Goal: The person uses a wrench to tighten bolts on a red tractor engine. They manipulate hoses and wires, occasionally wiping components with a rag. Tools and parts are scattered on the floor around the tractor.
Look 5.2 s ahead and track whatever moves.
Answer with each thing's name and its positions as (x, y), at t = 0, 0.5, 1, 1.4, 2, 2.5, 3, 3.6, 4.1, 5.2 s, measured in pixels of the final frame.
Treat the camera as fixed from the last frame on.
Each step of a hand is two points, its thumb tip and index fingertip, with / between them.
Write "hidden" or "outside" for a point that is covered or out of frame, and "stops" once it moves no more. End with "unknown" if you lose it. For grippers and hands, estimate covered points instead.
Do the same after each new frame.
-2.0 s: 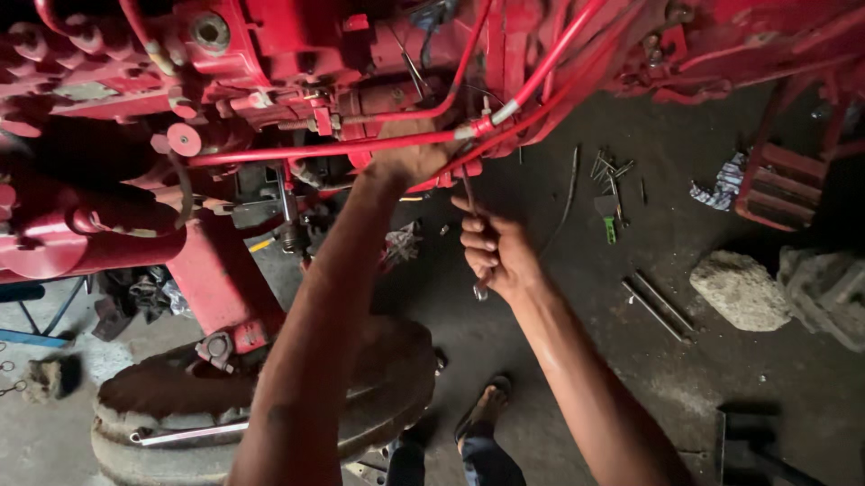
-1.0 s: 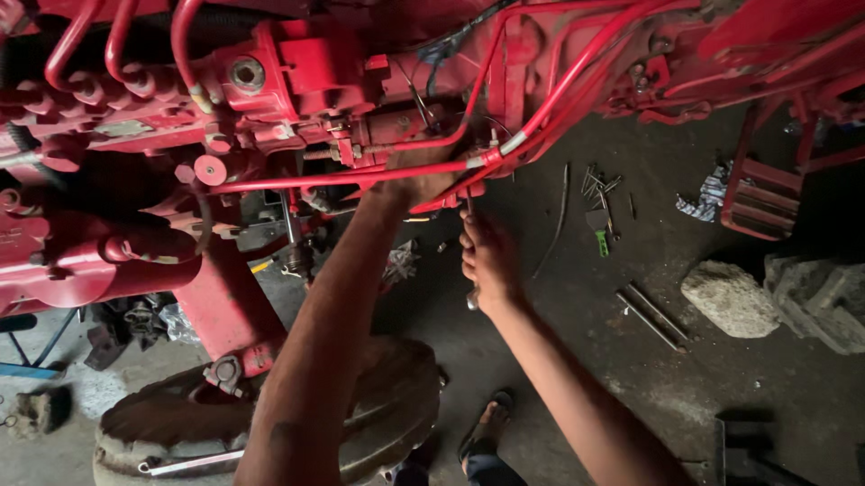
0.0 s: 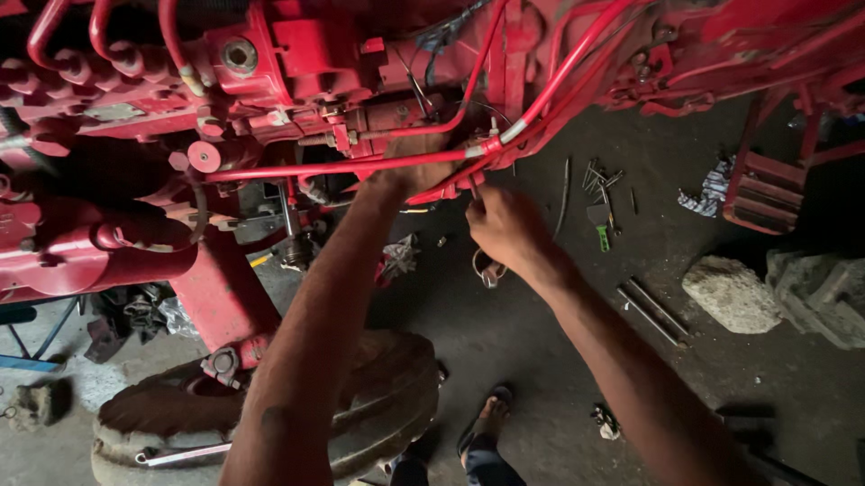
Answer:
silver ring wrench: (481, 219) (476, 221) (469, 227) (473, 213) (475, 228) (475, 218) (456, 228) (471, 218) (482, 234) (450, 232)
left hand: (476, 148)/(469, 105) (471, 153)/(471, 137) (476, 160)/(470, 117) (472, 151)/(468, 115) (469, 155)/(462, 132) (450, 155)/(448, 143) (462, 147)/(447, 127) (455, 153)/(441, 139) (459, 154)/(438, 130) (449, 151)/(447, 134)
right hand: (476, 210)/(480, 213) (472, 217)/(473, 203) (466, 226)/(471, 199) (466, 203)/(460, 193) (465, 212)/(465, 200) (466, 196)/(465, 201) (449, 213)/(456, 195) (458, 200)/(462, 204) (466, 215)/(475, 219) (441, 218)/(446, 221)

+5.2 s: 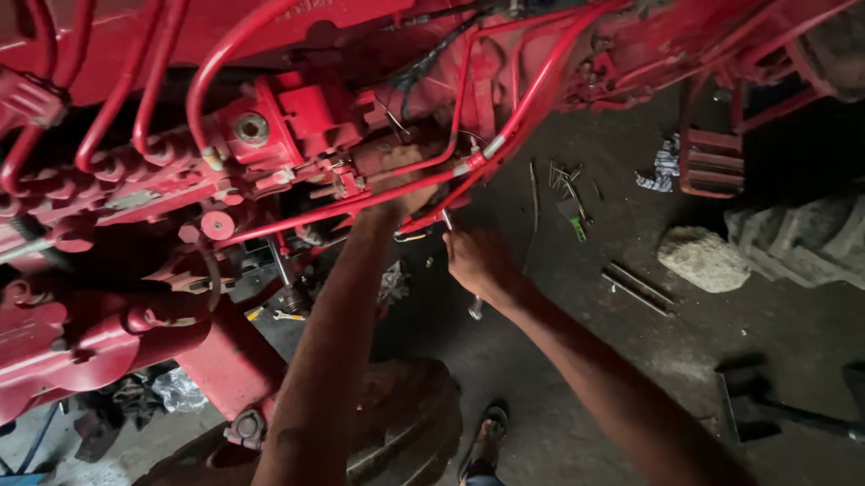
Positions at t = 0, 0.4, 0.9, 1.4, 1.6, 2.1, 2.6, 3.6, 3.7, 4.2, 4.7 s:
silver ring wrench: (457, 246) (478, 228) (475, 231) (474, 222) (475, 222) (466, 234) (476, 234) stops
left hand: (440, 170)/(433, 154) (445, 169)/(429, 152) (454, 163)/(424, 147) (450, 168)/(432, 152) (445, 171)/(430, 157) (452, 165)/(432, 149) (456, 167)/(422, 157) (452, 168)/(443, 157) (445, 170)/(430, 164) (450, 167)/(441, 157) (446, 171)/(414, 162)
right hand: (446, 234)/(451, 236) (463, 213)/(464, 211) (463, 212)/(465, 213) (462, 217)/(468, 216) (463, 213)/(469, 212) (461, 221)/(465, 211) (463, 220)/(467, 222) (459, 229)/(466, 235) (463, 223)/(467, 225) (458, 222)/(458, 216) (461, 219)/(465, 222)

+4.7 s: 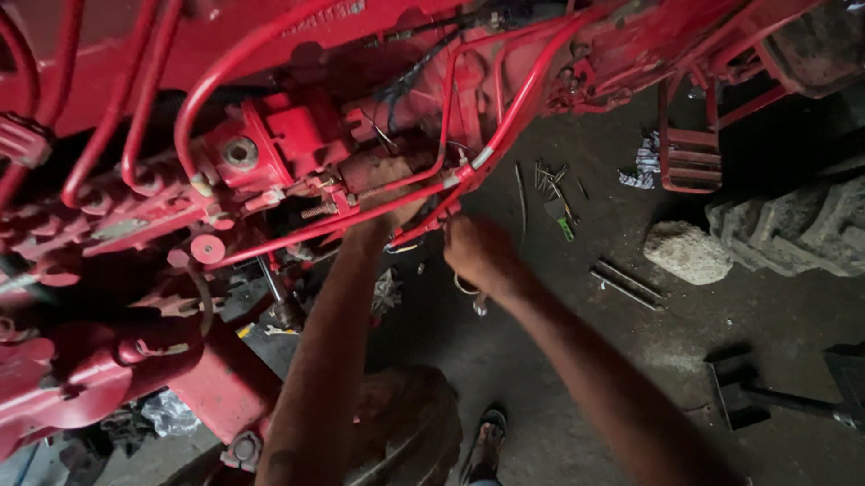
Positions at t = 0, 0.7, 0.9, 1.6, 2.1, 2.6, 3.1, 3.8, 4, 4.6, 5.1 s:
silver ring wrench: (462, 247) (457, 241) (447, 245) (463, 232) (450, 246) (460, 238) (447, 251) (469, 241) (462, 244) (473, 242) (474, 273)
left hand: (433, 180)/(401, 172) (429, 181)/(407, 169) (434, 179)/(417, 168) (427, 174)/(415, 162) (428, 183)/(404, 171) (433, 172)/(413, 160) stops
right hand: (450, 228)/(453, 230) (447, 234)/(447, 206) (437, 229)/(438, 207) (446, 212)/(448, 209) (437, 240)/(439, 229) (444, 217)/(447, 215) (437, 243)/(439, 228) (452, 213)/(454, 210) (444, 216)/(448, 212) (456, 214)/(458, 214) (459, 264)/(463, 261)

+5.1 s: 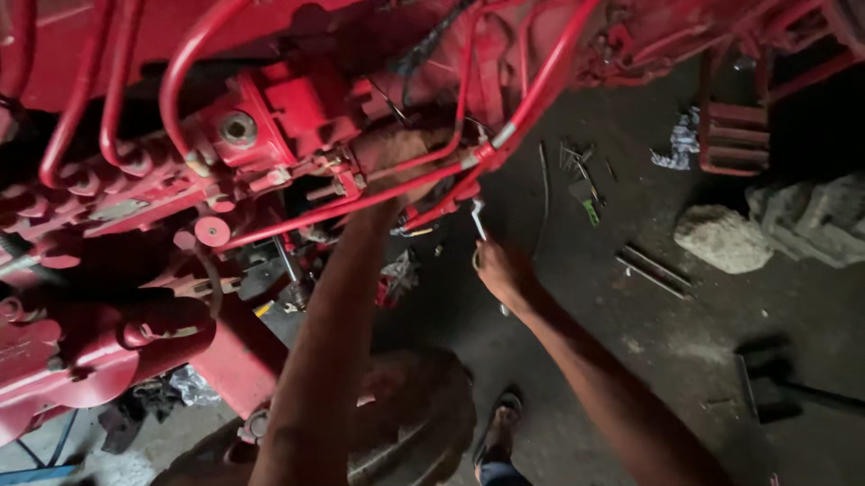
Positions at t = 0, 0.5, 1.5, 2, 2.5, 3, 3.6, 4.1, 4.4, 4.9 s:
silver ring wrench: (489, 254) (481, 224) (477, 218) (473, 221) (474, 221) (471, 230) (479, 218) (474, 223) stops
left hand: (445, 151)/(431, 134) (451, 152)/(428, 145) (455, 154)/(442, 133) (446, 153)/(433, 137) (458, 157)/(414, 148) (457, 154)/(426, 157) (456, 160)/(422, 164) (453, 159)/(428, 147) (451, 158)/(428, 144) (457, 157)/(441, 135)
right hand: (474, 244)/(477, 241) (460, 194)/(468, 202) (454, 192)/(453, 185) (460, 209)/(462, 198) (452, 196)/(456, 198) (452, 203)/(459, 202) (455, 190)/(465, 195) (463, 208)/(468, 208) (463, 211)/(468, 208) (458, 204)/(462, 201)

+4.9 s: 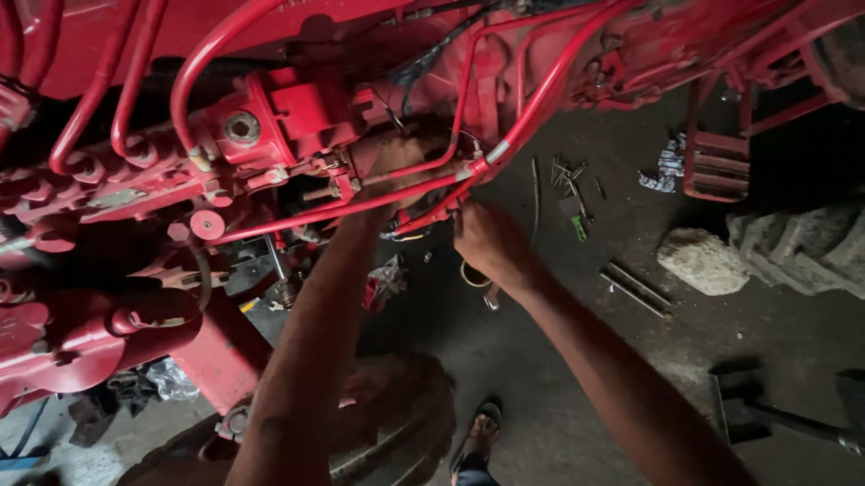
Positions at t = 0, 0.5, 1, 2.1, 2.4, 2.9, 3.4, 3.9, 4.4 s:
silver ring wrench: (472, 239) (480, 243) (469, 231) (487, 232) (488, 236) (487, 235) (485, 233) (496, 240) (489, 232)
left hand: (459, 168)/(443, 146) (458, 164)/(433, 154) (465, 156)/(445, 129) (274, 251)/(242, 242) (269, 245)/(255, 231) (267, 264)/(241, 250) (313, 267)/(289, 242) (333, 207)/(326, 206) (325, 216)/(314, 218)
right hand: (458, 214)/(461, 211) (466, 212)/(468, 208) (460, 222)/(463, 228) (478, 232)/(488, 229) (478, 231)/(483, 228) (476, 232)/(482, 227) (475, 230)/(478, 228) (485, 236)/(487, 232) (482, 230)/(486, 227)

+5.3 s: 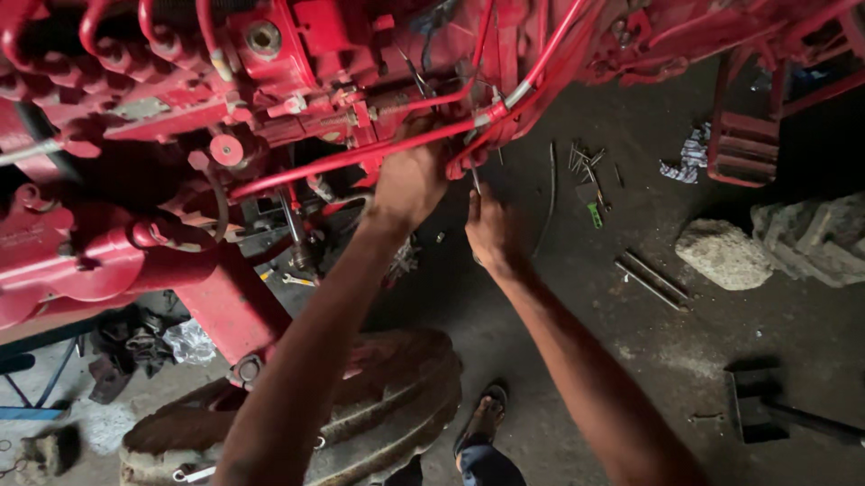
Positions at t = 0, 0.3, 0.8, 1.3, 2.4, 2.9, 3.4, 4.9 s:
silver ring wrench: (481, 205) (485, 208) (479, 213) (504, 221) (504, 218) (499, 218) (479, 217) (471, 209)
left hand: (439, 157)/(451, 124) (472, 127)/(481, 128) (474, 117)/(481, 120) (488, 137)/(471, 122) (490, 157)/(469, 137) (498, 132)/(477, 105) (488, 257)/(493, 205) (455, 210)/(451, 184)
right hand: (473, 195)/(476, 192) (475, 192)/(472, 200) (485, 226)/(478, 248) (508, 223)/(503, 244) (496, 224)/(505, 236) (493, 240)/(485, 231) (484, 245)/(484, 235) (466, 228)/(462, 220)

